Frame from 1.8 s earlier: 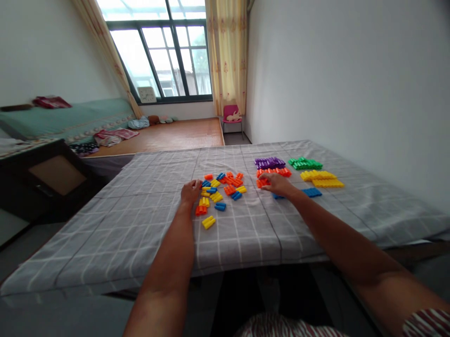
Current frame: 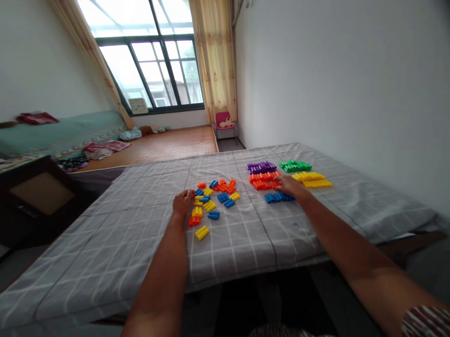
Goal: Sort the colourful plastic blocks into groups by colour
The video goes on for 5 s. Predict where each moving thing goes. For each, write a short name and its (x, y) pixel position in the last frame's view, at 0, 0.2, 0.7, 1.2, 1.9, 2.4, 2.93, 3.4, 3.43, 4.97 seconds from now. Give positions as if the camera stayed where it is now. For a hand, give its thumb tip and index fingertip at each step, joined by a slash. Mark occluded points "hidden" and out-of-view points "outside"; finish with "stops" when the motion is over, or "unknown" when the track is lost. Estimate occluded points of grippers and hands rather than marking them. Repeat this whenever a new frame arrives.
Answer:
bunch of orange blocks: (228, 189) (228, 189) (228, 189) (233, 185) (219, 194) (223, 194) (250, 170) (277, 184) (277, 184) hidden
left hand: (191, 191)/(195, 193) (191, 191)/(195, 193) (192, 191)/(196, 193) (192, 191)/(196, 193) (207, 192)/(208, 189) (216, 194)/(218, 190) (188, 186)/(193, 185) (188, 188)/(192, 187) (189, 188)/(192, 187) (193, 190)/(198, 192)
right hand: (277, 188)/(274, 181) (276, 187)/(275, 182) (242, 188)/(242, 186) (242, 184)/(240, 182) (227, 191)/(225, 189) (228, 193)/(225, 189) (254, 172)/(254, 168) (286, 180)/(286, 179) (285, 181)/(286, 180) (205, 196)/(205, 194)

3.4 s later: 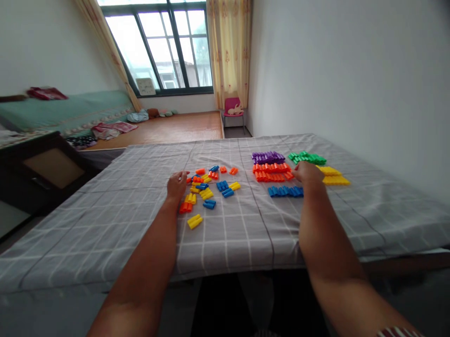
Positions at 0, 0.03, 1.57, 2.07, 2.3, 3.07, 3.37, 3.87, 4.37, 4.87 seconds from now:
orange plastic block: (214, 176) (214, 176) (209, 180) (234, 173) (254, 176) (303, 163) (292, 171) hidden hidden hidden
orange plastic block: hidden hidden hidden (215, 176) (215, 176) (215, 176) (215, 176) (215, 176) (215, 176) (258, 165)
left hand: (185, 173)/(189, 173) (185, 173)/(190, 173) (189, 176)/(196, 179) stops
right hand: (293, 174)/(294, 173) (293, 174)/(294, 173) (202, 183)/(202, 181) (232, 177)/(230, 172) (256, 179)/(256, 175) (310, 163)/(315, 165) (297, 170)/(299, 171) (291, 163)/(293, 166) (211, 179)/(217, 175) (256, 166)/(259, 166)

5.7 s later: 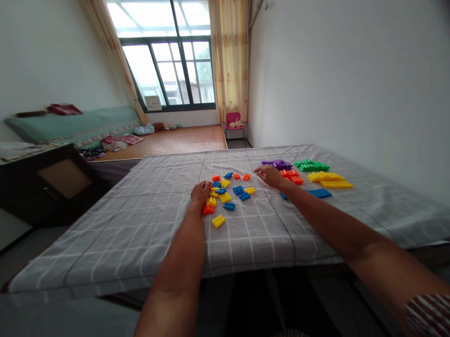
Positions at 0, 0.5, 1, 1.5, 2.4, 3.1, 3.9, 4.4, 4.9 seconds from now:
small orange plastic block: (236, 176) (236, 176) (296, 175) hidden hidden hidden hidden hidden hidden
small orange plastic block: (247, 177) (247, 177) (247, 177) (247, 177) (277, 174) hidden hidden hidden hidden
orange plastic block: (216, 178) (216, 178) (216, 178) (216, 178) (216, 178) (216, 179) (252, 182) (277, 167) (286, 175)
right hand: (257, 174)/(255, 174) (234, 179)/(237, 174) (294, 178)/(296, 173) (257, 178)/(251, 175) (275, 177)/(281, 175) (217, 180)/(216, 179) (256, 185)/(249, 180) (278, 169)/(276, 166) (290, 178)/(285, 175)

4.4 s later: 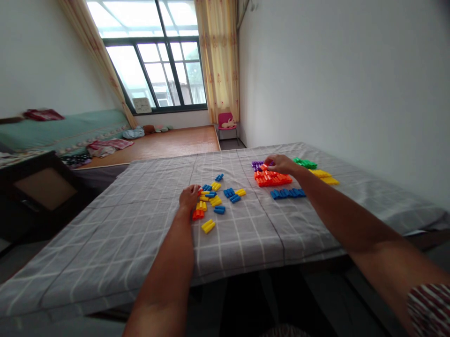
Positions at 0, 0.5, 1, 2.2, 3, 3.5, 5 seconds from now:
orange plastic block: (266, 168) (275, 175) hidden hidden hidden hidden hidden
blue plastic block: (212, 195) (212, 195) (212, 195) (272, 181) hidden hidden hidden
left hand: (196, 186)/(200, 188) (197, 186)/(200, 188) (190, 183)/(195, 183) (198, 186)/(198, 183) (210, 198)/(215, 194) (227, 196)/(232, 190) (240, 180)/(239, 176)
right hand: (267, 170)/(265, 167) (279, 177)/(275, 175) (230, 195)/(226, 193) (269, 186)/(274, 180) (310, 183)/(306, 182) (321, 181)/(312, 181) (316, 182)/(312, 177)

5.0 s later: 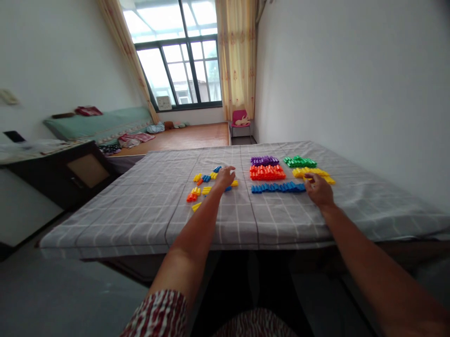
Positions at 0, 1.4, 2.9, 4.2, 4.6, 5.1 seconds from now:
blue plastic block: (217, 169) (244, 191) hidden hidden hidden hidden
row of blue blocks: (279, 188) (279, 188) (270, 186) (278, 187) stops
blue plastic block: (207, 178) (207, 178) (207, 178) (215, 168) (216, 174) (220, 167)
left hand: (234, 173)/(234, 169) (243, 197)/(246, 189) (256, 190)/(257, 182) (217, 173)/(217, 169) (218, 177)/(221, 171) (226, 170)/(226, 166)
right hand: (307, 180)/(305, 174) (311, 185)/(305, 182) (281, 187)/(278, 179) (307, 183)/(303, 177) (306, 184)/(302, 179) (306, 184)/(301, 180)

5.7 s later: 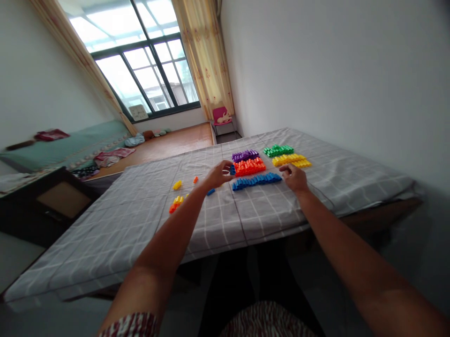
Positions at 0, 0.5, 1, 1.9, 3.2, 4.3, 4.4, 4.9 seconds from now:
blue plastic block: (231, 170) (253, 180) hidden hidden hidden hidden hidden hidden
yellow plastic block: (216, 184) (216, 184) (216, 184) (235, 177) (297, 161) hidden hidden hidden
yellow plastic block: (191, 197) (191, 197) (191, 197) (191, 197) (201, 181) (249, 183) (268, 164) (285, 165)
left hand: (232, 178)/(233, 166) (245, 183)/(261, 181) (211, 174)/(216, 172) (234, 181)/(241, 175) (204, 181)/(201, 180) (232, 187)/(233, 181) (222, 187)/(223, 181) (182, 195)/(184, 190)
right hand: (285, 172)/(280, 170) (284, 172)/(279, 170) (285, 172)/(280, 170) (244, 174)/(245, 172) (301, 162)/(302, 163) (252, 183)/(249, 175) (269, 165)/(269, 162) (286, 166)/(292, 166)

